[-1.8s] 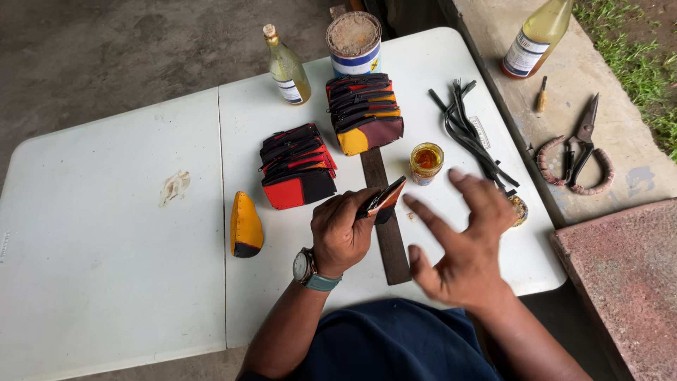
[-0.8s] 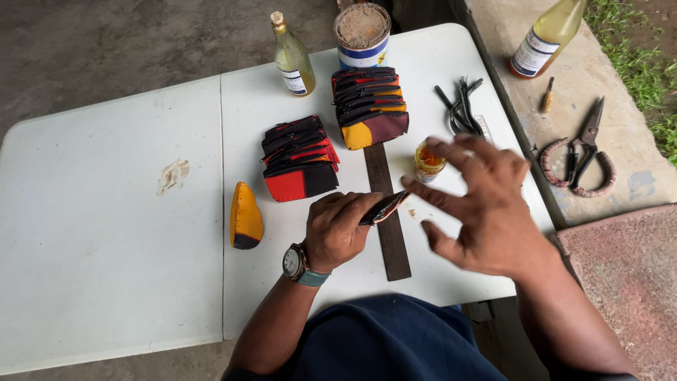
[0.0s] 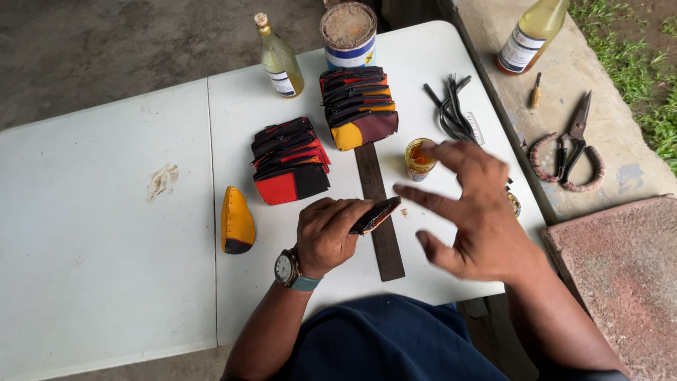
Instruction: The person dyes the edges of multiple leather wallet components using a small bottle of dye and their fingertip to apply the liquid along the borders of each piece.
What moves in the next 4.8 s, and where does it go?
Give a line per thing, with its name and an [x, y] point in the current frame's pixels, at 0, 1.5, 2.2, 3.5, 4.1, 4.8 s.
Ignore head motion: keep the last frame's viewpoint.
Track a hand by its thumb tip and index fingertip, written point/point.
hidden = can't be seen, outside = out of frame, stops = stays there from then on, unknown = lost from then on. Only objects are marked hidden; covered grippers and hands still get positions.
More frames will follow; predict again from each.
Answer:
orange and black leather wallet piece: [377, 216] [359, 218] [371, 218] [364, 223] [362, 209] [357, 201]
left hand: [365, 212]/[368, 198] [358, 207]/[370, 198] [369, 206]/[380, 195] [359, 192]/[377, 193] [354, 178]/[372, 179] [349, 175]/[366, 179]
right hand: [419, 242]/[396, 198] [440, 193]/[440, 165] [429, 254]/[406, 197] [420, 243]/[407, 200] [405, 253]/[378, 235] [403, 232]/[374, 206]

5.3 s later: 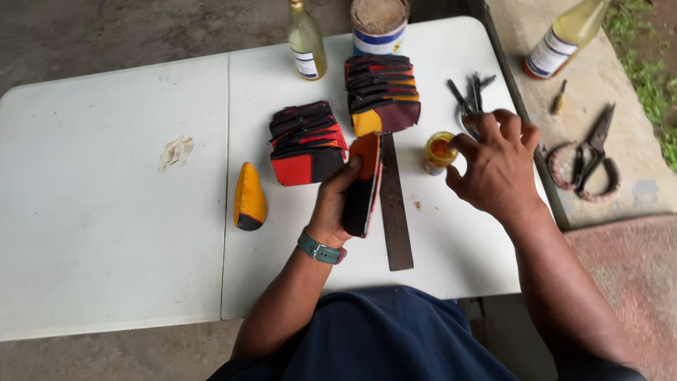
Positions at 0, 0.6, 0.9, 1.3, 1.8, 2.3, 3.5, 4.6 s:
orange and black leather wallet piece: [363, 184] [368, 184] [365, 181] [367, 195] [370, 209] [372, 204] [370, 178] [372, 168]
left hand: [352, 160]/[369, 158] [358, 160]/[373, 162] [356, 157]/[372, 158] [360, 167]/[379, 171] [367, 178]/[381, 180] [368, 176]/[382, 180] [358, 180]/[368, 162] [371, 172]/[373, 162]
right hand: [452, 171]/[453, 148] [426, 206]/[417, 155] [407, 275]/[372, 220] [416, 219]/[388, 184] [423, 211]/[394, 172] [416, 240]/[384, 209] [442, 174]/[447, 144] [418, 221]/[406, 189]

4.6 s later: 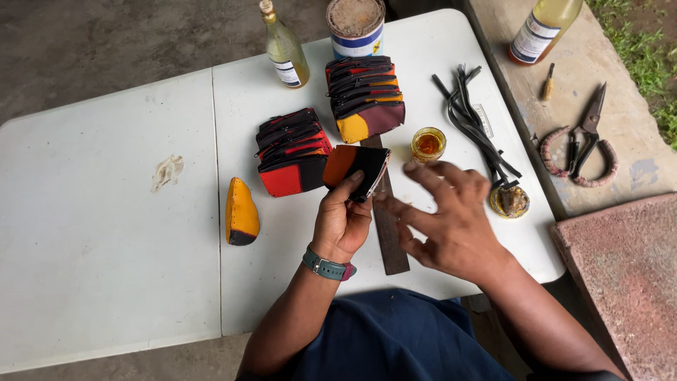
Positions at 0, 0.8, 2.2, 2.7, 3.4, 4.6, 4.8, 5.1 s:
orange and black leather wallet piece: [357, 171] [354, 171] [354, 170] [341, 182] [367, 238] [390, 265] [389, 262] [389, 239]
left hand: [356, 176]/[357, 165] [356, 175]/[359, 162] [353, 176]/[351, 170] [340, 185]/[341, 187] [373, 254]/[359, 236] [384, 270]/[382, 267] [386, 267]/[383, 264] [373, 250]/[388, 243]
right hand: [403, 222]/[386, 193] [397, 208]/[380, 196] [395, 225]/[370, 193] [436, 175]/[428, 141] [448, 179]/[447, 153] [449, 230]/[423, 203] [450, 227]/[432, 201] [487, 239]/[425, 187]

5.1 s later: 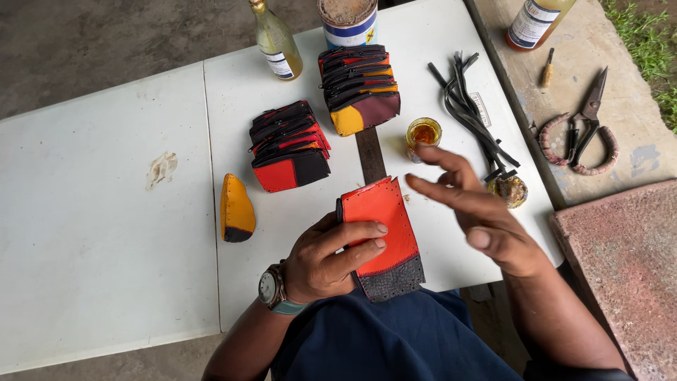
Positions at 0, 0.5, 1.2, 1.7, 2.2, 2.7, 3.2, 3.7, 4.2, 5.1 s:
orange and black leather wallet piece: [382, 238] [379, 235] [363, 218] [366, 219] [362, 211] [332, 190] [337, 192] [339, 187] [341, 182] [325, 164]
left hand: [366, 250]/[380, 243] [369, 252]/[376, 237] [364, 243]/[371, 236] [355, 237]/[370, 232] [356, 232]/[365, 220] [348, 210]/[340, 197] [343, 216]/[348, 209] [341, 214]/[350, 203] [353, 205]/[352, 199] [348, 190]/[340, 183]
right hand: [479, 240]/[417, 185] [421, 240]/[394, 186] [435, 153]/[423, 138] [428, 194]/[405, 155] [415, 228]/[381, 184] [411, 241]/[382, 198] [418, 159]/[424, 131] [413, 168]/[423, 137] [446, 194]/[432, 165] [410, 260]/[385, 209]

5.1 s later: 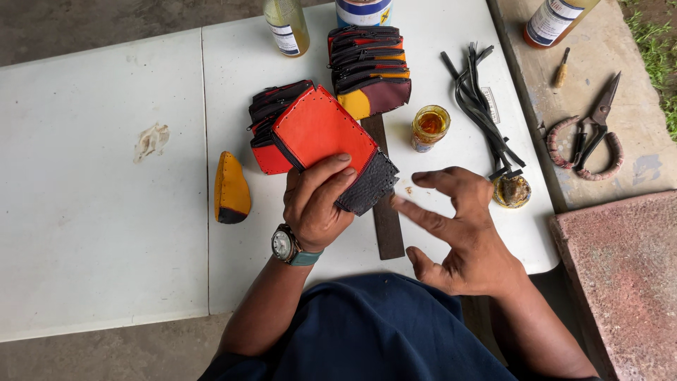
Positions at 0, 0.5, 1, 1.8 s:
left hand: [355, 178]/[350, 170] [356, 169]/[349, 162] [357, 164]/[352, 153] [340, 158]/[352, 140]
right hand: [416, 253]/[397, 200] [396, 229]/[390, 178] [394, 225]/[379, 185] [403, 212]/[403, 187]

